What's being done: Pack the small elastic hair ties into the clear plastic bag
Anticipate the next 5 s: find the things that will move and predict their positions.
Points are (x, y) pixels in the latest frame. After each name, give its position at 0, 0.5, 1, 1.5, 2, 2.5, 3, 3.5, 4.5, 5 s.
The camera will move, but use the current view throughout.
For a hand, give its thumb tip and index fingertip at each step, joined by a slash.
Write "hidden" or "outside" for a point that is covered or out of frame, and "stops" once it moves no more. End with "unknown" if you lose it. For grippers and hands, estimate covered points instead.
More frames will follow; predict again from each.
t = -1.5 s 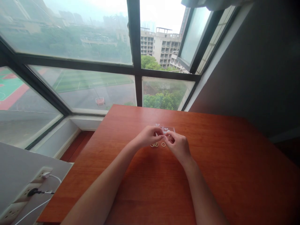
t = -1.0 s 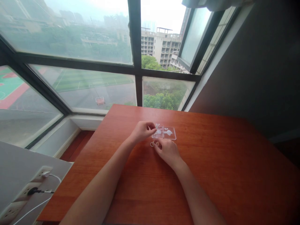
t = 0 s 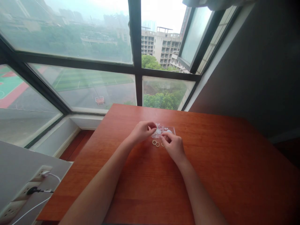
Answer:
small pale elastic hair tie: (163, 144) (163, 144) (163, 144) (163, 144) (163, 144) (162, 147) (162, 140) (164, 135) hidden hidden
left hand: (156, 130)/(156, 131) (163, 134)/(162, 136) (163, 133)/(161, 134) (155, 131)/(155, 133) (153, 129)/(153, 130) (152, 129)/(153, 129) (155, 129)/(155, 131) (164, 137)/(163, 138) (155, 127)/(157, 126) (155, 128)/(157, 128)
right hand: (161, 137)/(161, 138) (164, 135)/(164, 135) (165, 134)/(164, 135) (167, 133)/(166, 135) (166, 138)/(165, 140) (164, 146)/(163, 146) (164, 139)/(163, 139) (166, 136)/(165, 136) (161, 142)/(159, 142) (159, 145)/(159, 145)

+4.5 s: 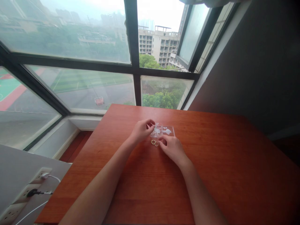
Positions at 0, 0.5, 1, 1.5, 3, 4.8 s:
small pale elastic hair tie: (157, 144) (156, 145) (156, 145) (156, 147) (162, 135) hidden
left hand: (154, 127)/(156, 126) (154, 127)/(156, 127) (155, 128)/(156, 128) (155, 128)/(156, 129) (160, 135)/(161, 137) (153, 125)/(151, 131)
right hand: (161, 142)/(158, 142) (158, 144)/(158, 145) (159, 144)/(158, 145) (158, 146)/(158, 146) (165, 136)/(164, 135) (156, 146)/(155, 146)

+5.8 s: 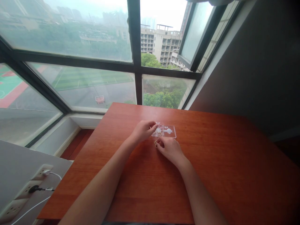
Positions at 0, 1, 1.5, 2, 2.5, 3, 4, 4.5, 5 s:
small yellow elastic hair tie: (157, 143) (163, 131) hidden hidden hidden hidden hidden hidden hidden
small yellow elastic hair tie: (156, 143) (156, 143) (156, 143) (156, 143) (157, 143) (163, 134) (163, 132) hidden hidden
left hand: (157, 126)/(155, 131) (162, 132)/(161, 135) (159, 129)/(158, 131) (158, 127)/(157, 129) (158, 128)/(157, 130) (160, 129)/(159, 131) (160, 131)/(160, 132) (156, 126)/(157, 126) (154, 126)/(156, 126)
right hand: (158, 144)/(159, 145) (166, 132)/(164, 133) (165, 138)/(163, 139) (162, 142)/(161, 143) (160, 146)/(160, 147) (165, 135)/(165, 137) (166, 134)/(166, 135) (166, 135)/(165, 136) (158, 143)/(158, 143)

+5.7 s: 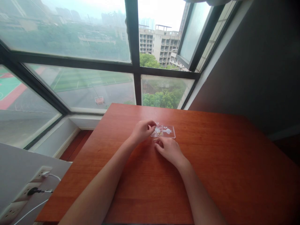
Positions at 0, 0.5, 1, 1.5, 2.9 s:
small pale elastic hair tie: (155, 142) (156, 143) (160, 138) (163, 133) hidden
right hand: (157, 145)/(157, 144) (159, 143)/(158, 142) (161, 139)/(160, 140) (164, 135)/(163, 135) (170, 133)/(169, 133)

